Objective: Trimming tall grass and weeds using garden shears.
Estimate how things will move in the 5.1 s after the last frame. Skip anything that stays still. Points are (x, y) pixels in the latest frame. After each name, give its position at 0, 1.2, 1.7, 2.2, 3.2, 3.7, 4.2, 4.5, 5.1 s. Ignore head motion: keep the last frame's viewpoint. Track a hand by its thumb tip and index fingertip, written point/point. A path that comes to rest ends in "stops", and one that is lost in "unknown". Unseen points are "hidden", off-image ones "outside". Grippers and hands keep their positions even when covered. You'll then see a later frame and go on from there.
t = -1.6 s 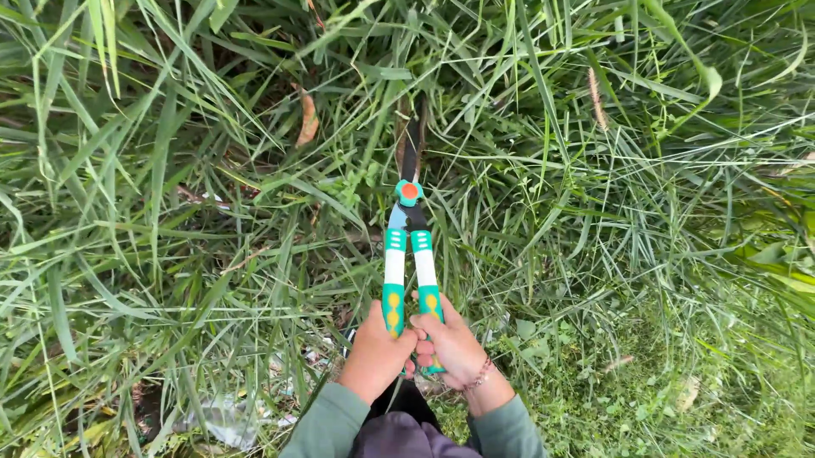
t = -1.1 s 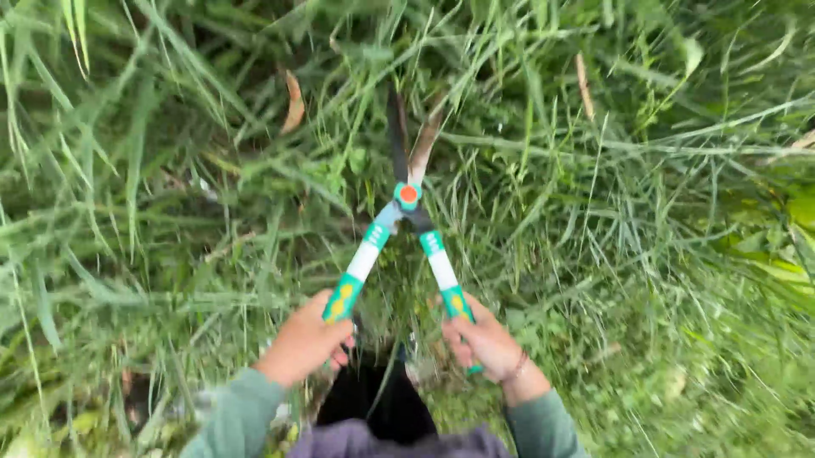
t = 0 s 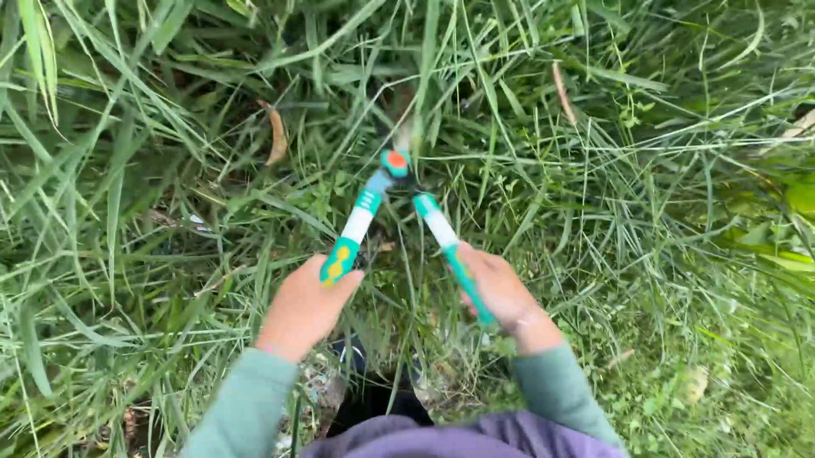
green and white garden shears: (396, 173) (408, 144) (393, 95) (390, 173) (317, 152) (325, 100) (395, 251) (358, 298) (280, 226)
left hand: (355, 263)/(337, 269) (319, 224)/(303, 236) (344, 168)/(334, 192) (317, 263)/(297, 260) (231, 218)/(223, 230) (290, 188)/(279, 205) (387, 365)/(378, 358) (321, 404)/(311, 391) (283, 317)/(278, 325)
right hand: (461, 246)/(447, 267) (486, 236)/(472, 243) (460, 181)/(451, 182) (490, 238)/(479, 230) (416, 223)/(408, 215) (396, 194)/(390, 190) (462, 316)/(467, 293) (451, 329)/(450, 309) (362, 279)/(362, 266)

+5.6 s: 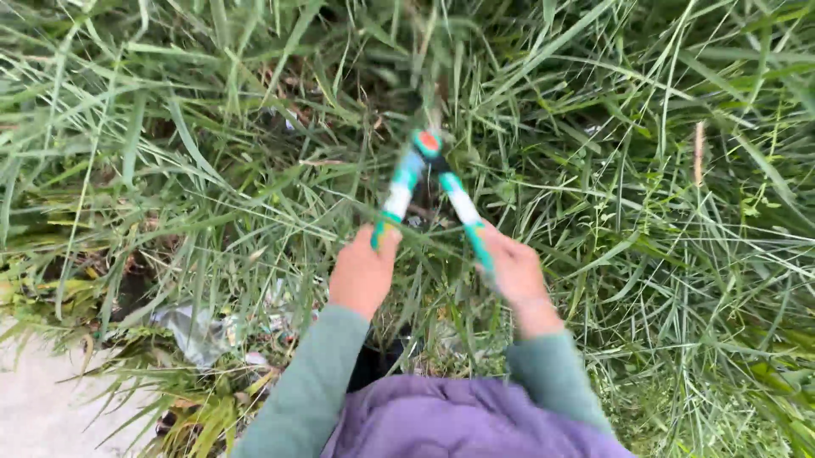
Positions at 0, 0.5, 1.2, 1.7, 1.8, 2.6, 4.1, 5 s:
green and white garden shears: (427, 151) (444, 280) (349, 212) (364, 210) (388, 235) (321, 275) (226, 207) (257, 229)
left hand: (395, 232)/(378, 236) (397, 358)/(391, 358) (328, 286)/(319, 289) (317, 295)/(310, 294) (344, 323)/(340, 320) (302, 379)/(320, 382) (216, 291)/(227, 303) (229, 313)/(230, 317)
right hand: (482, 233)/(478, 222) (529, 310)/(523, 304) (423, 264)/(423, 255) (459, 249)/(453, 242) (477, 266)/(472, 256) (372, 302)/(382, 290) (313, 226)/(314, 226) (339, 256)/(347, 247)

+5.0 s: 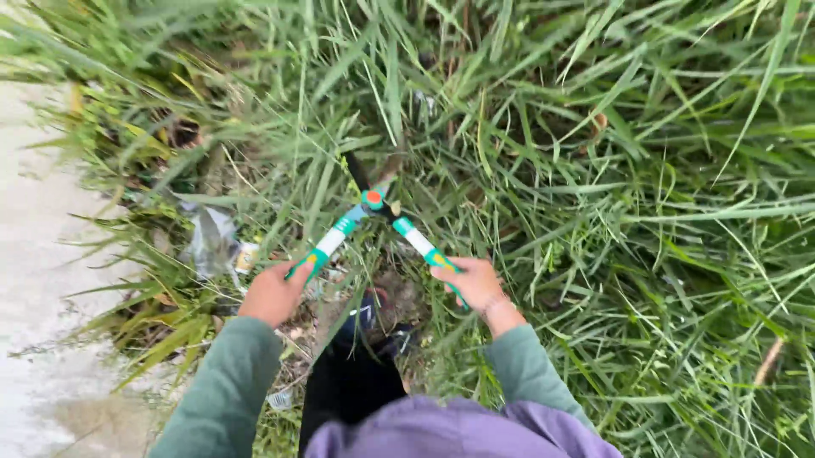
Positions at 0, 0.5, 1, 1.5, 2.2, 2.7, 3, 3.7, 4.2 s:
green and white garden shears: (372, 206) (371, 213) (339, 198) (341, 162) (365, 188) (379, 148) (434, 172) (538, 38) (573, 26)
left hand: (307, 265)/(296, 267) (292, 274)/(295, 280) (283, 280)/(284, 284) (283, 217)/(277, 221) (280, 237)/(271, 234) (296, 201)/(289, 195) (315, 192)/(319, 183) (474, 118)/(453, 113) (465, 23)/(460, 37)
right hand: (433, 272)/(436, 266) (442, 269)/(445, 258) (403, 246)/(412, 236) (392, 230)/(400, 221) (413, 267)/(420, 266) (430, 233)/(432, 229) (493, 291)/(493, 279) (524, 163)/(515, 165) (585, 146)/(576, 145)

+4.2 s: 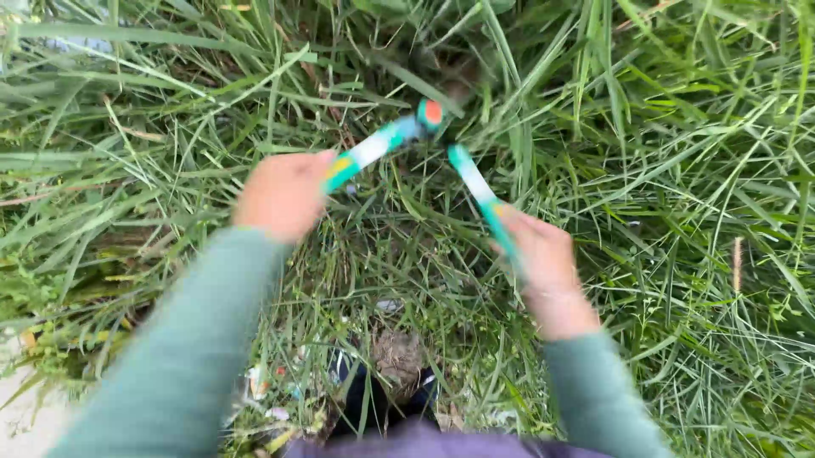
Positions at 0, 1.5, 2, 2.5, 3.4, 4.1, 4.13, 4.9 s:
green and white garden shears: (430, 123) (535, 312) (658, 370) outside outside outside outside (473, 338)
left hand: (338, 174)/(342, 174) (476, 413)/(455, 390) outside/(494, 449) outside outside outside outside (433, 392)/(410, 392)
right hand: (493, 210)/(487, 203) (557, 427)/(556, 416) outside outside outside outside outside (495, 423)/(491, 412)

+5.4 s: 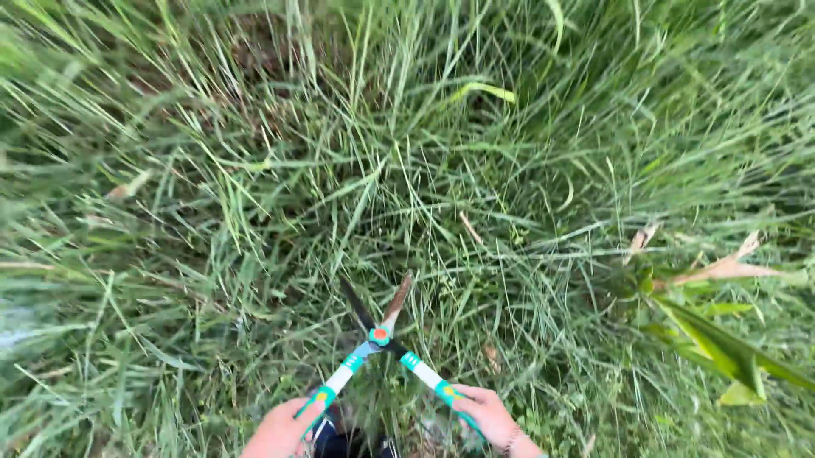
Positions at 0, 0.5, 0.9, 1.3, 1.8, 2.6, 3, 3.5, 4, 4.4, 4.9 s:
green and white garden shears: (379, 342) (361, 153) (368, 115) (374, 105) (349, 118) (334, 118) (389, 166) (242, 158) (157, 102) (166, 163) (93, 141)
left hand: (319, 406)/(316, 419) (287, 176)/(279, 197) (331, 149)/(324, 155) (306, 114)/(299, 131) (278, 137)/(274, 156) (270, 137)/(275, 149) (314, 186)/(318, 189) (137, 211)/(150, 211) (170, 159)/(170, 172) (187, 246)/(179, 236) (99, 204)/(101, 211)
right hand: (453, 402)/(445, 389) (431, 217)/(424, 215) (405, 161)/(403, 168) (443, 150)/(437, 153) (424, 168)/(419, 162) (390, 181)/(399, 169) (445, 248)/(452, 233) (343, 209)/(340, 193) (204, 158)/(212, 156) (210, 244)/(216, 246) (161, 173)/(170, 178)

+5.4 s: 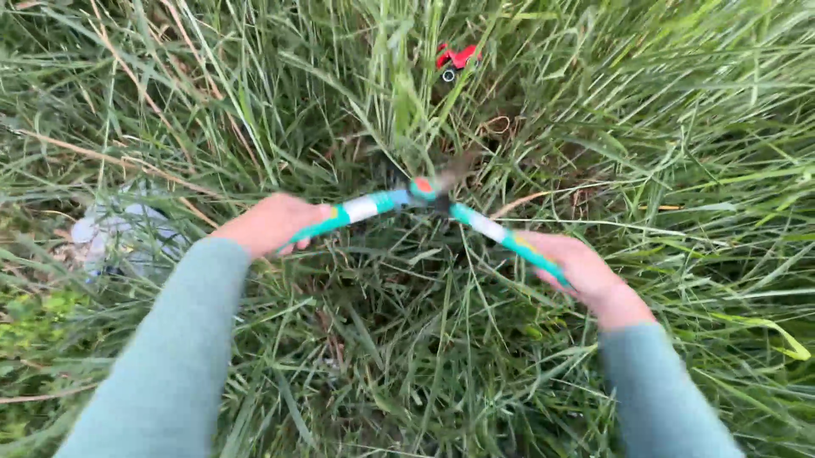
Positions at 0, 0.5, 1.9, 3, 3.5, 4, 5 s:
green and white garden shears: (423, 193) (377, 236) outside outside outside outside outside
left hand: (343, 212)/(335, 236) (273, 293)/(278, 301) outside outside outside outside outside
right hand: (508, 247)/(491, 232) (491, 286)/(472, 275) outside outside outside outside outside

